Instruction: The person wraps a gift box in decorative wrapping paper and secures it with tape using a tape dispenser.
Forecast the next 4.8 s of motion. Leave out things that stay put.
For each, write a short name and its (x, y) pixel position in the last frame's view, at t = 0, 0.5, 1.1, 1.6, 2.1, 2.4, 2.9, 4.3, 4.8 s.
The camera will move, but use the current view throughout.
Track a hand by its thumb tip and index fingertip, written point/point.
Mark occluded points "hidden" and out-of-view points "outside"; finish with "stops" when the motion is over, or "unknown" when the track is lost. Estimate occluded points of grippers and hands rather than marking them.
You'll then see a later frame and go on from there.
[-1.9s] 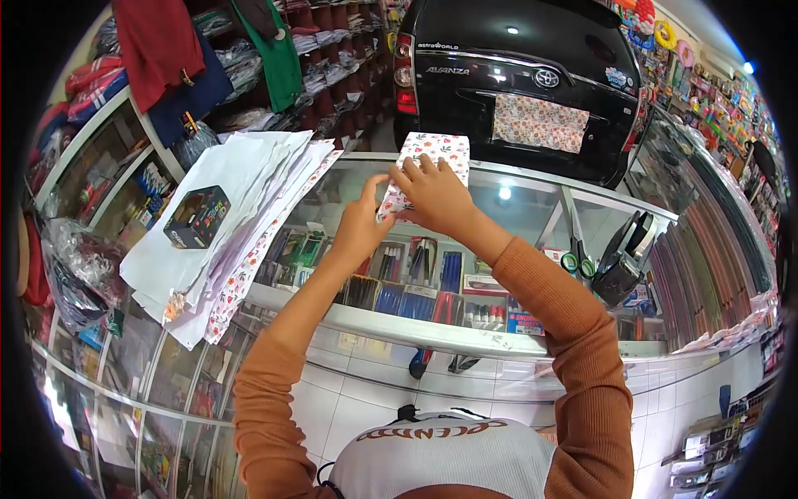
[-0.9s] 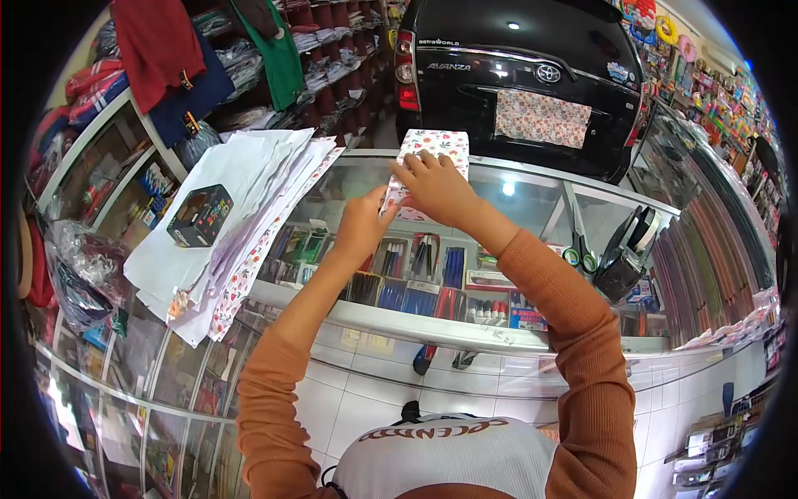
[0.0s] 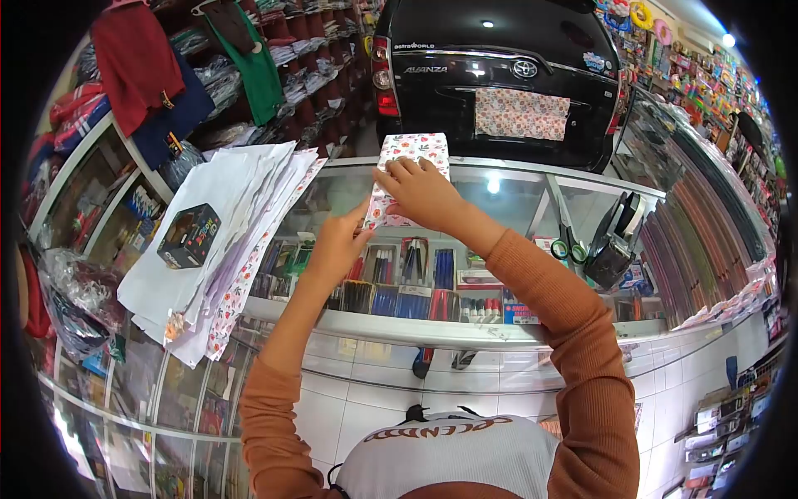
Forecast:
gift box in floral wrapping paper: (410, 176) (407, 179) (408, 176) (405, 170) (386, 178) stops
left hand: (374, 233)/(373, 193) (395, 212)/(406, 159) (443, 201)/(452, 187) (430, 180)/(428, 165) (384, 198)/(382, 189) (378, 199)/(381, 187) (376, 198)/(382, 186) (384, 206)/(389, 197) (377, 201)/(385, 192)
right hand: (393, 212)/(377, 170) (419, 215)/(404, 155) (448, 205)/(459, 195) (455, 179)/(455, 167) (410, 197)/(408, 179) (403, 200)/(412, 189) (391, 205)/(389, 188) (414, 197)/(412, 192) (418, 192)/(415, 186)

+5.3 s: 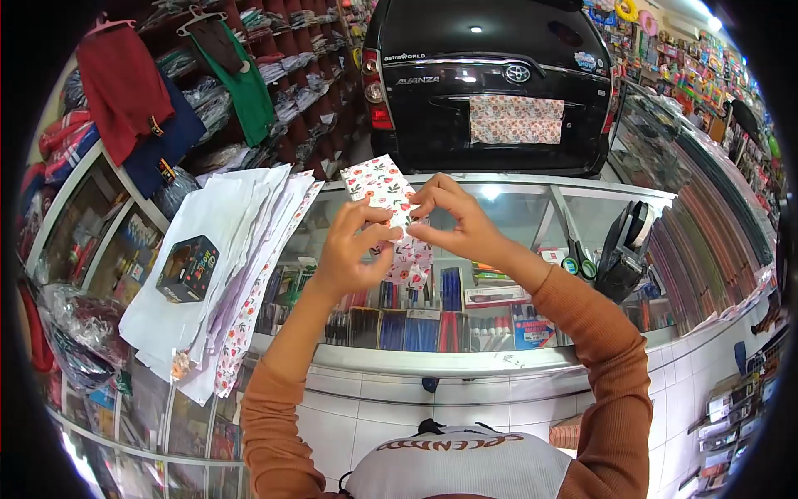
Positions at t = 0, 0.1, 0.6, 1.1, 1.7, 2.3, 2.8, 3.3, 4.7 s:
gift box in floral wrapping paper: (388, 208) (388, 207) (387, 209) (375, 211) (344, 224) (329, 235) (331, 237) stops
left hand: (385, 243)/(396, 232) (387, 245)/(393, 226) (390, 235)/(386, 217) (376, 237)/(371, 210) (342, 270)/(331, 230) (339, 300)/(319, 256) (312, 290)/(304, 263) (312, 296)/(291, 264) (337, 277)/(312, 254)
right hand: (413, 234)/(421, 219) (411, 232)/(421, 218) (410, 226)/(416, 195) (386, 263)/(404, 196) (357, 259)/(347, 222) (339, 282)/(330, 257) (333, 280)/(327, 253) (323, 279)/(321, 251) (389, 274)/(383, 216)

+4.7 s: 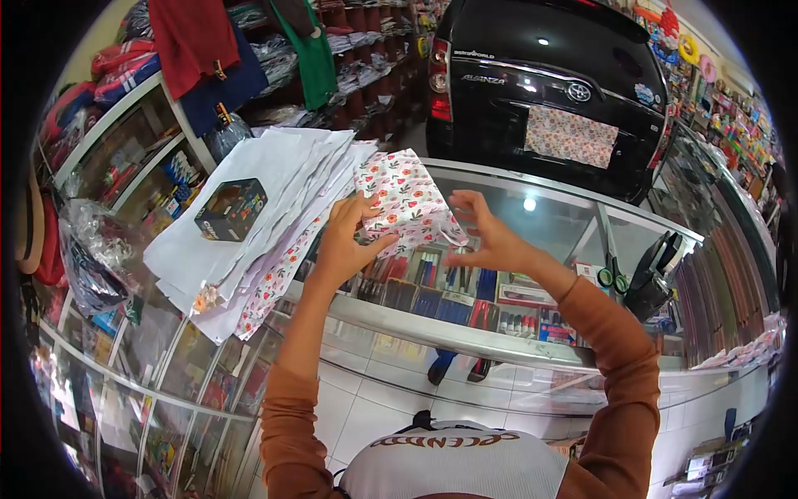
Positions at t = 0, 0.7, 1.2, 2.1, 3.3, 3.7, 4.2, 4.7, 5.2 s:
gift box in floral wrapping paper: (403, 202) (431, 202) stops
left hand: (394, 239)/(375, 213) (432, 255)/(424, 216) (426, 256)/(428, 236) (428, 253)/(422, 210) (436, 237)/(432, 230) (425, 234)/(420, 228) (439, 237)/(431, 228) (433, 225)/(427, 220) (427, 234)/(422, 213)
right hand: (447, 246)/(451, 191) (451, 234)/(439, 228) (447, 229)/(452, 208) (436, 236)/(448, 211) (447, 230)/(444, 217) (445, 232)/(442, 220) (442, 232)/(437, 219) (448, 231)/(440, 220) (436, 239)/(436, 231)

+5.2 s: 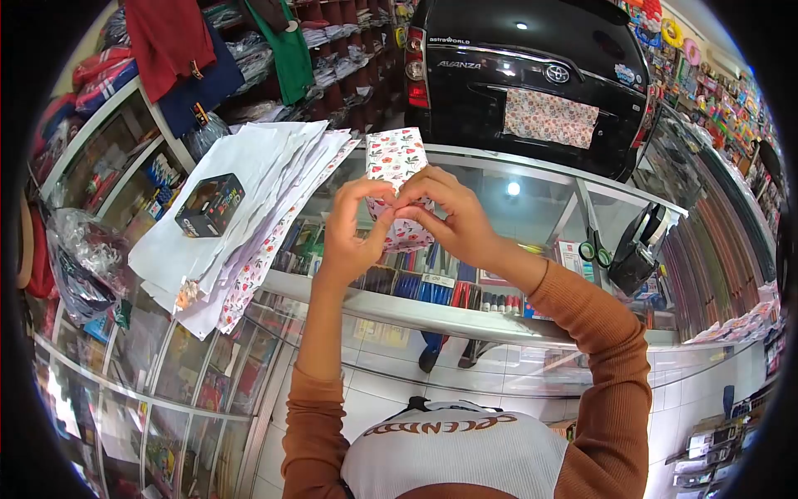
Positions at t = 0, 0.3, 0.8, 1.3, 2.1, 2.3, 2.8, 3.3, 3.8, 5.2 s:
gift box in floral wrapping paper: (398, 183) (399, 184) (398, 184) (398, 177) (394, 192) (392, 196) (392, 201) (413, 208) stops
left hand: (394, 212)/(387, 191) (387, 223)/(395, 196) (395, 216)/(393, 190) (405, 207)/(399, 176) (396, 224)/(357, 185) (396, 236)/(358, 199) (398, 240)/(355, 215) (477, 265)/(446, 242) (646, 232)/(628, 243) (638, 263)/(615, 271)
right hand: (402, 215)/(402, 207) (405, 224)/(404, 220) (412, 258)/(416, 236) (410, 237)/(414, 226) (416, 224)/(418, 184) (414, 233)/(413, 194) (414, 238)/(412, 202) (564, 271)/(570, 242) (666, 267)/(670, 252) (664, 243)/(662, 233)

